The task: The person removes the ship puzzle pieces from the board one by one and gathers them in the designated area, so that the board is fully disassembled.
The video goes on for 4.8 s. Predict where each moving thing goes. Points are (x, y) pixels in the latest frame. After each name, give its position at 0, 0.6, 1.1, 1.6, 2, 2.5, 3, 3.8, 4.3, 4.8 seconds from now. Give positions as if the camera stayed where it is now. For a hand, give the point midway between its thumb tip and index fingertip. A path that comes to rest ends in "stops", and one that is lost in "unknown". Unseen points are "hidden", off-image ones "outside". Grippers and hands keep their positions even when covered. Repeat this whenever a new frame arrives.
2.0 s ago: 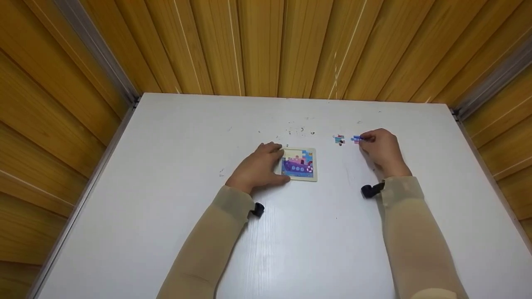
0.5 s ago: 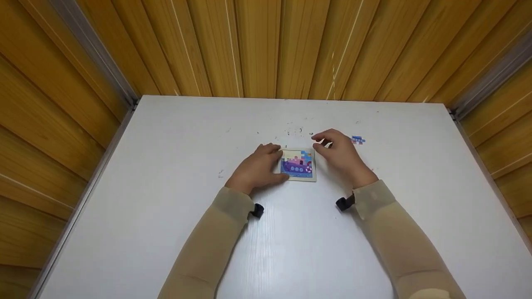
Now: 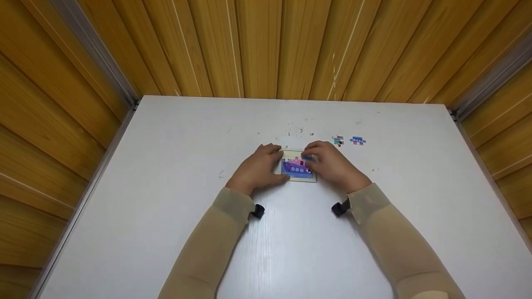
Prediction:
right hand: (308, 162) (307, 162) (308, 163) (308, 163) (308, 158) (308, 159) (309, 158) (312, 154) stops

